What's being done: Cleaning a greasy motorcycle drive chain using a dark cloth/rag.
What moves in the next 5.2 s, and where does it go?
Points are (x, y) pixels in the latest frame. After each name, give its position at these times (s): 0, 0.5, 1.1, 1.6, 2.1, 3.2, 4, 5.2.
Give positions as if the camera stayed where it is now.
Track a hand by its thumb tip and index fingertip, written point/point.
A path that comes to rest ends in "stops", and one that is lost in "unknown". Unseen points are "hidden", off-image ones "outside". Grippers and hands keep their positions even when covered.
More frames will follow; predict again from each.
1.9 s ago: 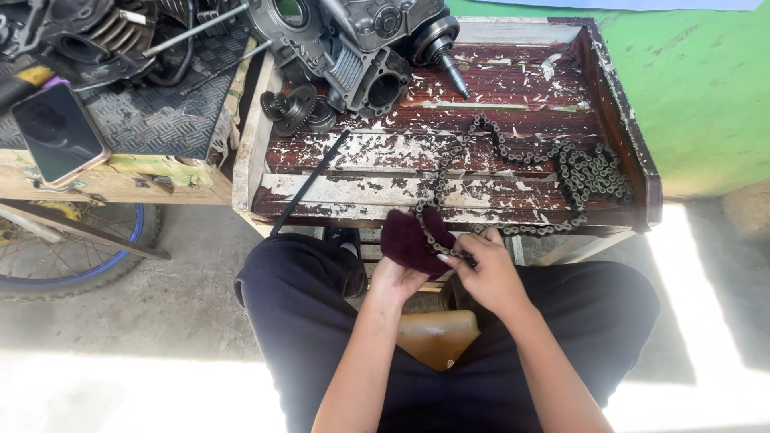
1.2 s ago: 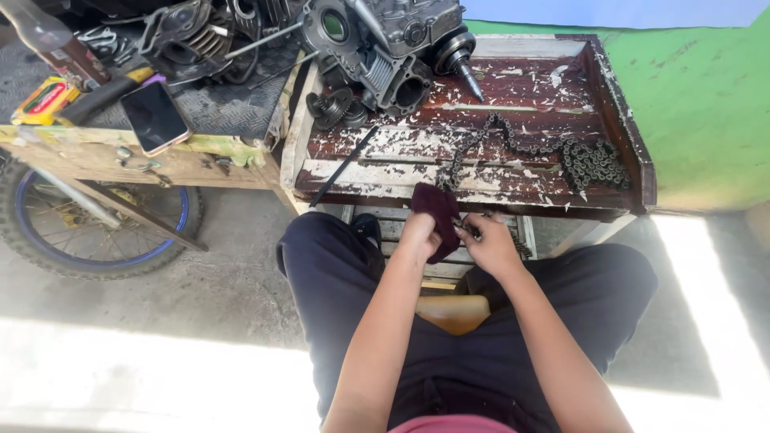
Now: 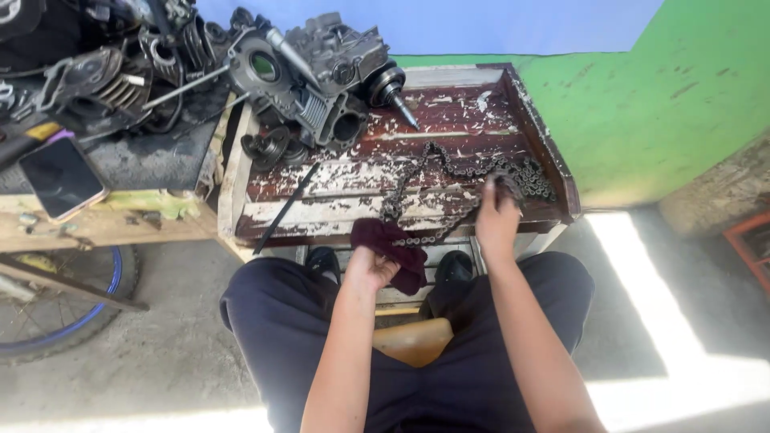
metal motorcycle drive chain: (455, 176) (451, 187) (462, 182) (457, 185) (446, 184) stops
left hand: (387, 237)/(391, 239) (393, 245)/(392, 240) (391, 246)/(390, 245) (402, 242)/(402, 243) (382, 239)/(382, 245) (394, 243)/(395, 251) (401, 255)/(404, 258) (387, 242)/(391, 245)
right hand: (493, 185)/(498, 180) (439, 224)/(445, 208) (414, 261)/(420, 246) (410, 257)/(415, 255) (411, 262)/(417, 261) (413, 266)/(419, 262) (404, 269)/(412, 262) (470, 342)/(487, 329)

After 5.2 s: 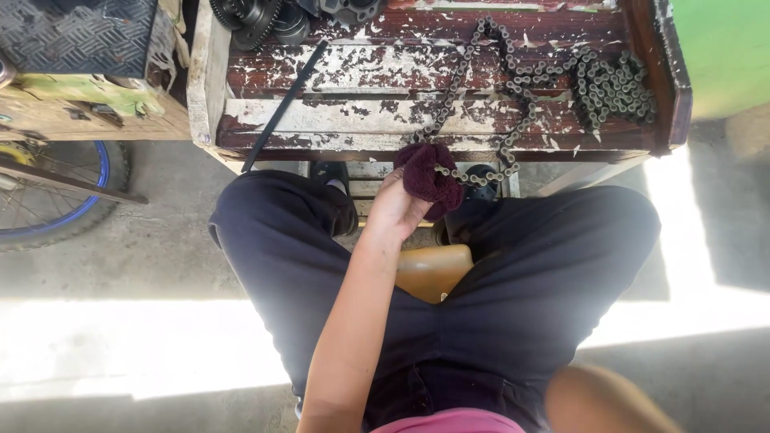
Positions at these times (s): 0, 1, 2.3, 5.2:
dark maroon cloth: (428, 176) (417, 144) (430, 156) (428, 180)
metal motorcycle drive chain: (517, 84) (519, 72) (520, 62) (526, 86)
left hand: (424, 158)/(428, 160) (426, 129)/(430, 140) (439, 137)/(419, 157) unknown
right hand: (593, 392)/(632, 384) (415, 215)/(416, 200) (434, 153)/(450, 146) (441, 174)/(451, 176)

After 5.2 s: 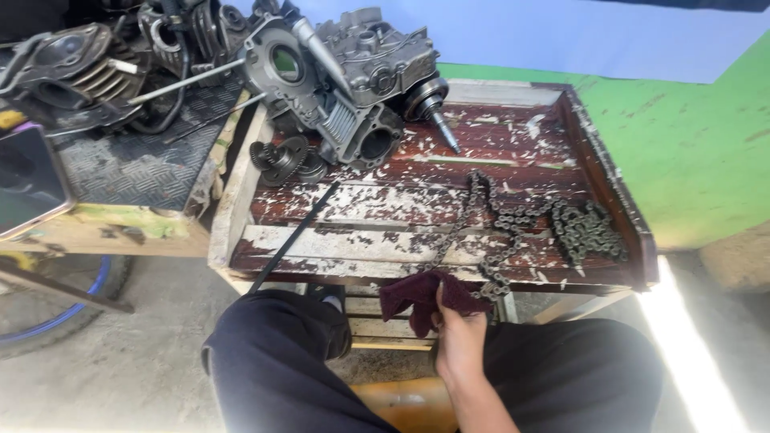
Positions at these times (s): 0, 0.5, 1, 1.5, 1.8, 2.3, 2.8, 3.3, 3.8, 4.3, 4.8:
dark maroon cloth: (426, 297) (422, 288) (424, 282) (423, 290) (422, 300) (421, 303) (417, 307) (427, 299) (434, 309) (422, 315) (410, 307)
metal motorcycle drive chain: (503, 221) (494, 218) (495, 206) (493, 211) stops
right hand: (438, 291)/(446, 294) (427, 282)/(444, 280) (428, 290)/(438, 292) (416, 314)/(430, 296) (420, 357)/(428, 315) (455, 316)/(465, 288) (449, 311)/(454, 297) (450, 307)/(453, 303) (447, 315)/(455, 309) (460, 309)/(468, 302) (464, 303)/(473, 297)

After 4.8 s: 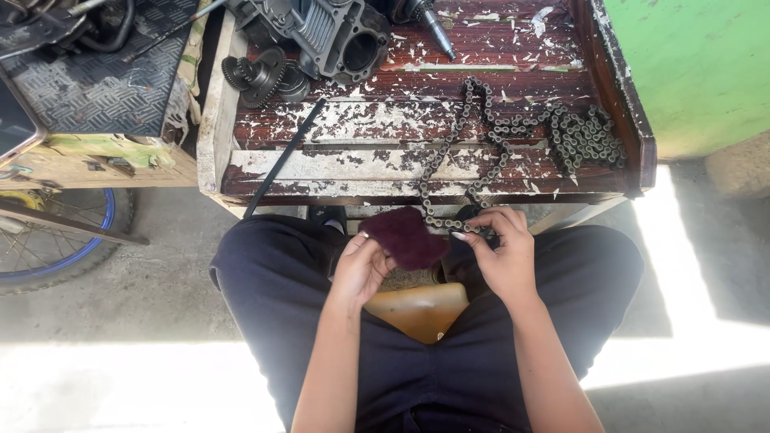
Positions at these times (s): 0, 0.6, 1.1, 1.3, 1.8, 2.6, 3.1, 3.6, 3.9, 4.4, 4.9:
dark maroon cloth: (405, 237) (429, 231) (418, 230) (419, 228) (400, 228) (415, 233) (421, 242) (425, 245) (425, 242) (422, 234) (418, 245)
left hand: (391, 249)/(395, 232) (428, 220)/(428, 238) (414, 212)/(416, 232) (409, 213)/(412, 234) (389, 217)/(399, 220) (399, 233)/(403, 224) (379, 245)/(384, 238) (377, 248)/(381, 242) (381, 246)/(384, 240) (390, 258)/(393, 255) (429, 235)/(434, 233)
right hand: (461, 233)/(470, 225) (443, 240)/(453, 234) (448, 241)/(455, 234) (454, 238)/(461, 230) (460, 237)/(464, 230) (460, 238)/(464, 231) (439, 250)/(451, 234) (447, 244)/(450, 237) (447, 243)/(449, 237) (447, 242)/(449, 235) (455, 243)/(458, 234)

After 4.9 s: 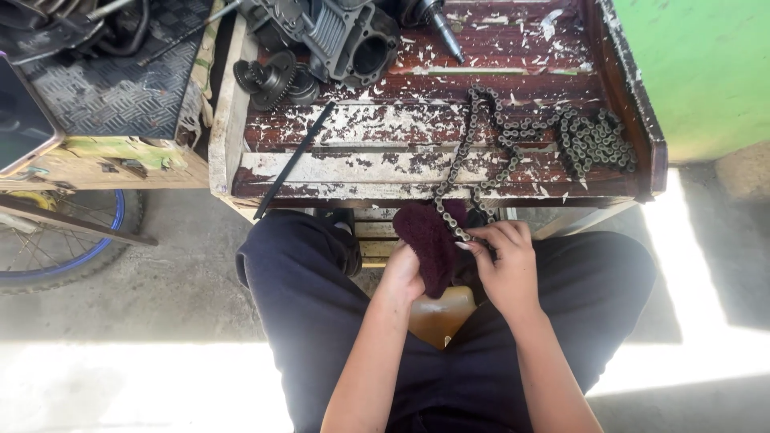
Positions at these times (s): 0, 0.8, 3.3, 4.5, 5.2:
dark maroon cloth: (428, 243) (430, 233) (431, 239) (449, 244) (434, 253)
left hand: (439, 234)/(444, 231) (426, 229)/(436, 223) (430, 215)/(432, 220) (446, 220)/(451, 225) (441, 231)/(440, 235)

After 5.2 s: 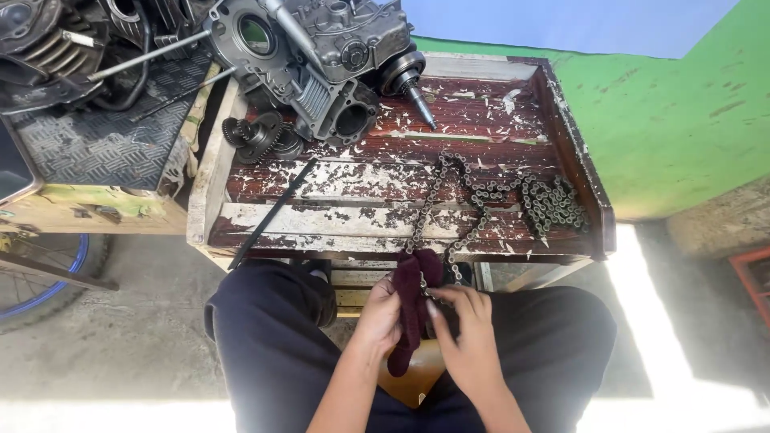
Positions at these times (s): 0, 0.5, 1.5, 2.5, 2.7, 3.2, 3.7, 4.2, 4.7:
dark maroon cloth: (411, 303) (421, 279) (416, 291) (404, 300) (406, 299) (413, 292) (423, 287) (421, 290) (415, 301)
left hand: (417, 282)/(417, 285) (414, 263)/(424, 265) (392, 263)/(403, 278) (428, 285)/(428, 282) (429, 288)/(430, 285) (429, 275)/(430, 271) (426, 267)/(431, 269) (417, 264)/(423, 270) (409, 257)/(421, 266)
right hand: (437, 309)/(438, 292) (424, 297)/(434, 293) (437, 307)/(442, 298) (438, 306)/(440, 298) (449, 307)/(442, 302) (454, 310)/(447, 306) (429, 314)/(446, 299) (438, 314)/(444, 309) (450, 316)/(451, 315)

